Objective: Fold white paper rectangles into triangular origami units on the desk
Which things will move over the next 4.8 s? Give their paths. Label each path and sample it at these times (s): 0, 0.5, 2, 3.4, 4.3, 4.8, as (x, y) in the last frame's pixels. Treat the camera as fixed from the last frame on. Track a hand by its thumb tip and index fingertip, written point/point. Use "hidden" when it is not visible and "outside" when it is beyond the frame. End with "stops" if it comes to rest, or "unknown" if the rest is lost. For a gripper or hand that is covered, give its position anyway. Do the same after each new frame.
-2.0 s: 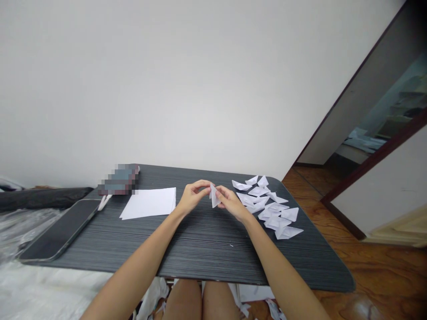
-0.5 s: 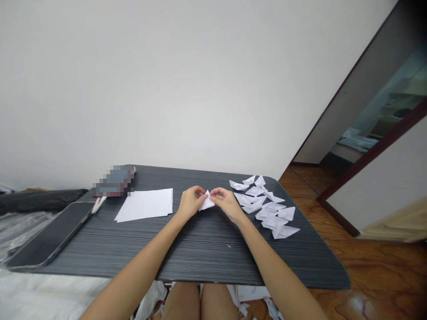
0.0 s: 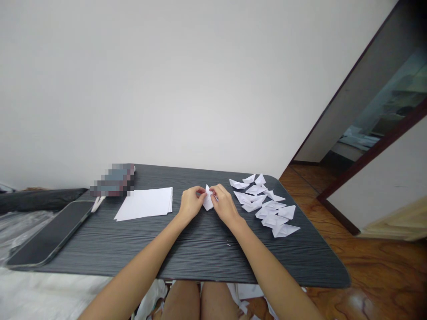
left hand: (206, 194)/(207, 193) (207, 189)/(205, 182) (210, 208)/(210, 206) (201, 203)/(207, 204) (199, 201)/(199, 196) (200, 200)/(200, 202)
right hand: (213, 195)/(206, 191) (212, 190)/(209, 182) (213, 205)/(208, 206) (212, 205)/(206, 204) (205, 203)/(207, 197) (212, 199)/(209, 200)

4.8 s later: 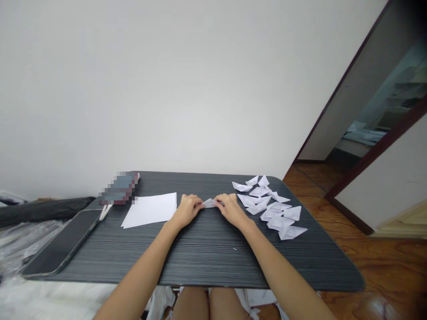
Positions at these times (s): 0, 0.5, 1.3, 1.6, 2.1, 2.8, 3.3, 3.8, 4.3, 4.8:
folded white paper: (209, 204) (210, 203) (210, 203) (209, 202) (213, 195) (213, 198) (213, 197) (212, 197) (213, 199) (213, 195)
left hand: (204, 204)/(205, 206) (202, 204)/(204, 201) (201, 206)/(202, 204) (201, 205)/(202, 200) (200, 194)/(203, 195) (206, 203)/(207, 204) (205, 202)/(205, 205) (205, 202)/(205, 206) (204, 203)/(205, 206) (201, 200)/(203, 199)
right hand: (216, 202)/(213, 204) (218, 204)/(213, 198) (222, 206)/(219, 203) (215, 206)/(214, 201) (217, 199)/(215, 198) (219, 201)/(217, 203) (224, 196)/(222, 198) (229, 190)/(227, 196) (225, 203)/(223, 205) (224, 198)/(224, 197)

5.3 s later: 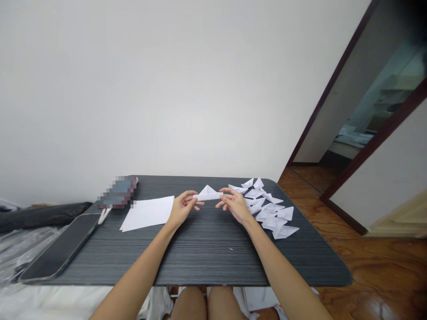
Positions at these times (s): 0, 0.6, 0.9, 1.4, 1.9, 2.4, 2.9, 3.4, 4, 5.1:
folded white paper: (208, 194) (212, 210) (209, 215) (208, 212) (209, 211) (209, 205) stops
left hand: (199, 199)/(198, 195) (200, 209)/(202, 207) (200, 211)/(202, 203) (200, 207)/(199, 210) (210, 208)/(209, 205) (208, 206)/(207, 198) (204, 202)/(206, 197) (207, 204)/(206, 200) (202, 202)/(205, 199) (209, 208)/(204, 193)
right hand: (221, 196)/(220, 193) (222, 206)/(219, 202) (219, 211)/(216, 209) (220, 203)/(215, 206) (212, 203)/(211, 193) (211, 203)/(206, 198) (212, 203)/(208, 195) (213, 204)/(211, 199) (213, 202)/(206, 199) (212, 207)/(210, 210)

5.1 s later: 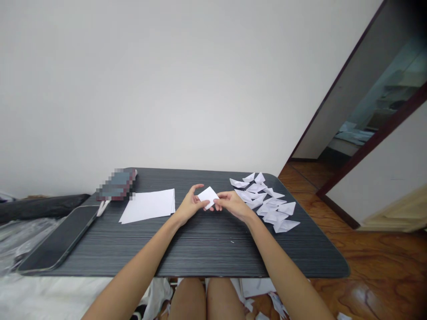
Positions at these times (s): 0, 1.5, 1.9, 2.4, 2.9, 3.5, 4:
folded white paper: (209, 197) (211, 198) (213, 205) stops
left hand: (211, 202)/(205, 186) (213, 201)/(211, 198) (208, 209)/(211, 202) (208, 206)/(212, 206) (205, 203)/(207, 204) (202, 202)/(203, 205) (202, 203)/(202, 203)
right hand: (213, 201)/(211, 203) (213, 195)/(214, 202) (214, 200)/(214, 199) (218, 210)/(214, 205) (218, 203)/(217, 205) stops

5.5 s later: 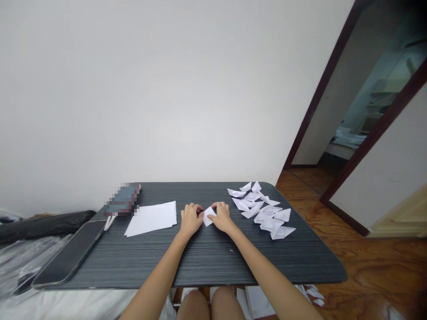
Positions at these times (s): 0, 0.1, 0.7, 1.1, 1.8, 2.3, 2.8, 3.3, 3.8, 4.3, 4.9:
folded white paper: (209, 216) (209, 214) (212, 217) (212, 215) (213, 214) (213, 215) (216, 212) (214, 206) (214, 204) stops
left hand: (202, 213)/(203, 212) (204, 212)/(204, 214) (207, 218)/(211, 220) (209, 216)/(210, 220) (208, 215)/(208, 215) (202, 215)/(206, 217) (215, 213)/(215, 211) (214, 210)/(211, 209) (214, 207)/(215, 207) (211, 199)/(213, 200) (218, 205)/(218, 207)
right hand: (210, 215)/(211, 209) (211, 213)/(211, 209) (218, 217)/(214, 220) (215, 217)/(215, 221) (216, 216)/(215, 213) (227, 223)/(218, 221) (222, 213)/(218, 210) (222, 205)/(220, 202) (215, 206)/(210, 204) (217, 200)/(213, 199) (217, 202)/(216, 200)

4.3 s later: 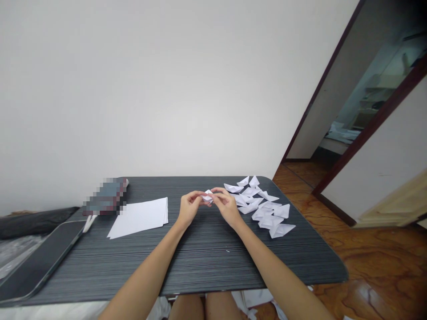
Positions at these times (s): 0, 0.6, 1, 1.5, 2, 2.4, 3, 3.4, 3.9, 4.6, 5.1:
folded white paper: (208, 196) (210, 199) (215, 205) (213, 199) (211, 207) (210, 209) (214, 202) (211, 202) (212, 200) (211, 202) (211, 206)
left hand: (205, 195)/(207, 196) (213, 202)/(213, 204) (214, 199)/(217, 209) (218, 206)/(218, 201) (210, 200)/(211, 201) (209, 201)/(210, 202) (210, 206)/(212, 204) (207, 206)/(209, 202) (209, 206)/(213, 202) (209, 203)/(211, 201) (209, 205)/(210, 205)
right hand: (212, 197)/(207, 196) (212, 198)/(211, 197) (215, 196)/(213, 197) (215, 195)/(216, 204) (213, 201)/(210, 205) (212, 202)/(210, 206) (220, 196)/(216, 199) (219, 208)/(216, 206) (216, 206)/(213, 206) (214, 203)/(212, 202) (215, 203)/(212, 206)

